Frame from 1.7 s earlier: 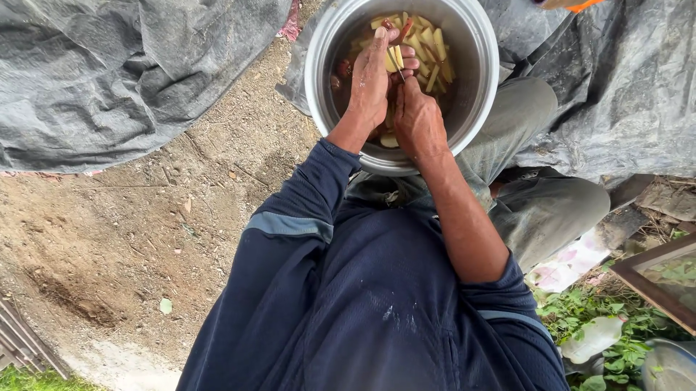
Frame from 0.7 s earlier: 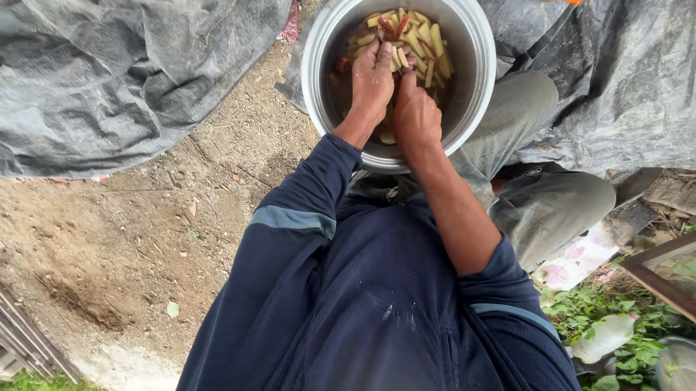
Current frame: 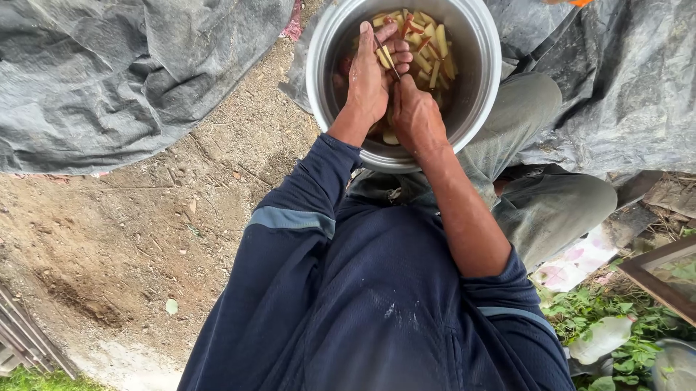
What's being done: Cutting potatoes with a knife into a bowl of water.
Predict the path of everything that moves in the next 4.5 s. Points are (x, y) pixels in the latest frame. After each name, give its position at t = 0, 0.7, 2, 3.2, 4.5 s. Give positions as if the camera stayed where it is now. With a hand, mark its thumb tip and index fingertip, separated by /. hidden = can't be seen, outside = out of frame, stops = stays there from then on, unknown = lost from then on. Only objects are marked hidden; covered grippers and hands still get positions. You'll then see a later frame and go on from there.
red-handled knife: (393, 67) (397, 70) (409, 51) (416, 51) (401, 73)
left hand: (363, 27)/(397, 27) (376, 31)/(400, 30) (406, 48)/(414, 25) (397, 45)/(410, 55) (382, 41)/(400, 48)
right hand: (396, 86)/(402, 93) (397, 96)/(403, 86) (411, 76)/(413, 68) (423, 81)/(427, 80) (404, 92)/(409, 85)

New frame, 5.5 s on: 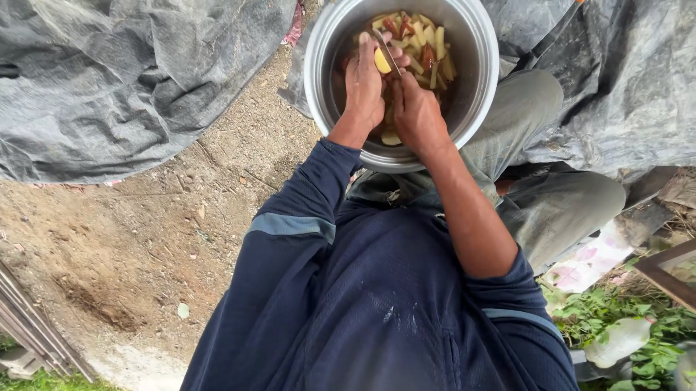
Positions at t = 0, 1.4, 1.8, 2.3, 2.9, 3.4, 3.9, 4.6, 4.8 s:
red-handled knife: (391, 61) (398, 71) (407, 55) (399, 66) (398, 68) (407, 63) (434, 55) (438, 50) (400, 55)
potato piece: (382, 61) (391, 60) (391, 51) (390, 52) (393, 54) (401, 65) (401, 67) (404, 56) (383, 38)
left hand: (363, 37)/(392, 35) (381, 36)/(399, 38) (381, 32)/(396, 23) (376, 27)/(403, 23) (379, 31)/(397, 28) (400, 53)/(413, 35) (406, 45)/(410, 1) (398, 28)/(416, 40) (367, 7)/(402, 22)
right hand: (395, 82)/(395, 79) (398, 99)/(417, 59) (403, 76)/(401, 87) (400, 84)/(405, 78) (396, 96)/(407, 76) (407, 90)/(421, 61) (416, 66)/(411, 73) (416, 64)/(417, 67) (406, 81)/(411, 78)

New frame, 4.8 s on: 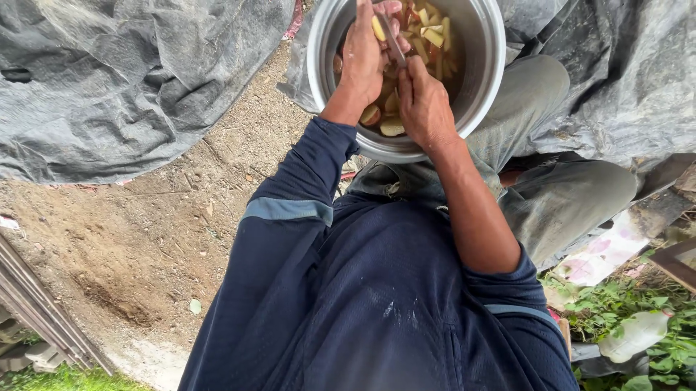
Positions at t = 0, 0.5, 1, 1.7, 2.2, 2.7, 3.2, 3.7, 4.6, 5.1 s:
red-handled knife: (395, 46) (402, 47) (404, 60) (456, 46) (484, 63) (487, 63) (458, 58) (477, 51) (417, 55) (413, 66)
potato piece: (378, 29) (392, 37) hidden hidden hidden hidden hidden hidden hidden hidden
left hand: outside/(397, 12) (378, 6)/(408, 24) (387, 14)/(412, 21) (409, 41)/(413, 10) (387, 81)/(406, 67) (395, 61)/(396, 53) (421, 85)/(435, 6) (435, 99)/(460, 51) (403, 37)/(420, 39) (399, 30)/(411, 31)
right hand: (402, 72)/(406, 69) (403, 71)/(407, 57) (396, 88)/(414, 60) (439, 60)/(435, 56) (463, 73)/(461, 69) (470, 66)/(464, 65) (425, 70)/(438, 67) (447, 58)/(447, 68) (418, 75)/(420, 82) (411, 83)/(418, 62)

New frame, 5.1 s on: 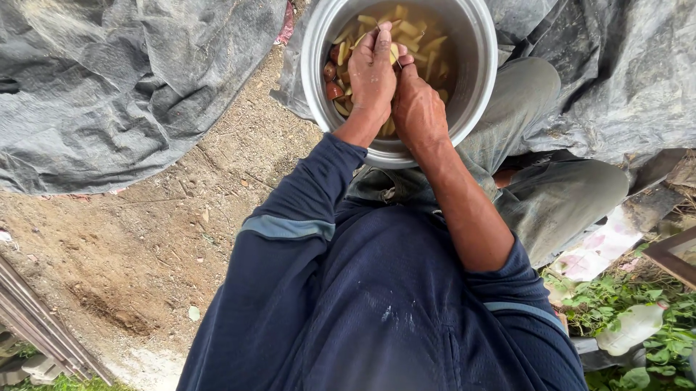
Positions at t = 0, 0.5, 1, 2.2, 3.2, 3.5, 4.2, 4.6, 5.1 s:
red-handled knife: (399, 65) (400, 55) (404, 64) (395, 56) (407, 49) (397, 54) (442, 43) (423, 48) (389, 55)
potato piece: (393, 53) (394, 53) (397, 53) (386, 52) (393, 57) (385, 55) (412, 47) (408, 56) (366, 51)
left hand: (385, 29)/(397, 30) (373, 22)/(400, 20) (386, 24)/(407, 41) (368, 23)/(394, 13) (384, 40)/(385, 22) (368, 26)/(390, 14) (421, 47)/(415, 21) (405, 59)/(416, 52) (352, 25)/(383, 24)
right hand: (398, 82)/(405, 61) (402, 75)/(404, 79) (402, 86)/(407, 73) (398, 83)/(401, 80) (407, 72)/(403, 68) (399, 76)/(402, 76) (420, 61)/(416, 74) (412, 70)/(406, 85) (394, 82)/(400, 83)

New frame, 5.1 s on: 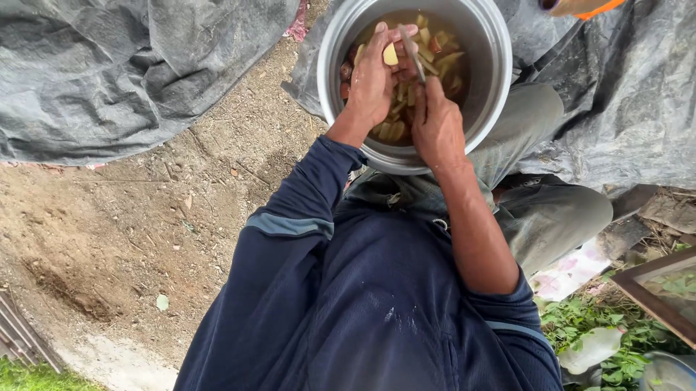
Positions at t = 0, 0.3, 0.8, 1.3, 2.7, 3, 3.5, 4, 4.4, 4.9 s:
red-handled knife: (415, 61) (407, 66) (408, 75) (424, 61) (411, 79) (431, 66) (456, 68) (440, 56) (438, 62) (461, 57)
potato piece: (390, 54) (396, 57) (401, 62) (405, 60) (410, 65) hidden hidden hidden hidden hidden
red-skinned potato half: hidden hidden hidden hidden hidden hidden (375, 27) (402, 59) (412, 68) (431, 76)
left hand: (381, 27)/(411, 30) (380, 26)/(420, 38) (387, 29)/(416, 38) (394, 28)/(424, 21) (398, 20)/(433, 20) (416, 57)/(405, 43) (364, 65)/(378, 39) (400, 39)/(421, 41) (405, 57)/(425, 42) (438, 79)/(456, 67)
right hand: (418, 88)/(422, 90) (410, 92)/(414, 75) (395, 106)/(420, 75) (419, 84)/(410, 87) (405, 101)/(415, 89) (428, 101)/(435, 84) (451, 84)/(459, 66) (437, 82)/(443, 84) (409, 92)/(439, 57) (449, 81)/(442, 72)

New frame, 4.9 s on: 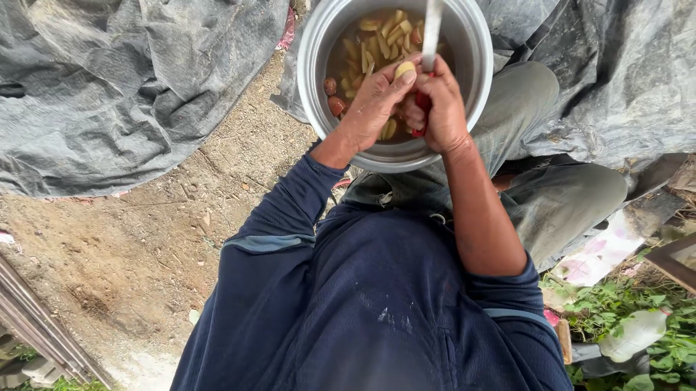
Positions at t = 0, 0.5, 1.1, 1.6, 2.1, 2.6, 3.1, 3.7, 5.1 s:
red-handled knife: (430, 49) (393, 58) (393, 75) (404, 57) (385, 67) (388, 76) (393, 58) (383, 69) (392, 59)
red-skinned potato half: (405, 72) (379, 63) (385, 61) (384, 63) (374, 63) (382, 65) (380, 64) (380, 67) (386, 78)
left hand: (410, 74)/(430, 59) (373, 49)/(385, 43) (374, 40)/(389, 54) (371, 42)/(386, 37) (352, 36)/(385, 37) (363, 43)/(389, 47) (365, 41)/(381, 39) (348, 35)/(393, 35) (387, 60)/(395, 44)
right hand: (421, 74)/(413, 67) (397, 86)/(401, 88) (389, 101)/(405, 69) (402, 81)/(398, 82) (392, 91)/(397, 86) (388, 101)/(398, 81) (391, 79)/(386, 82) (392, 92)/(398, 92) (397, 80)/(392, 90)

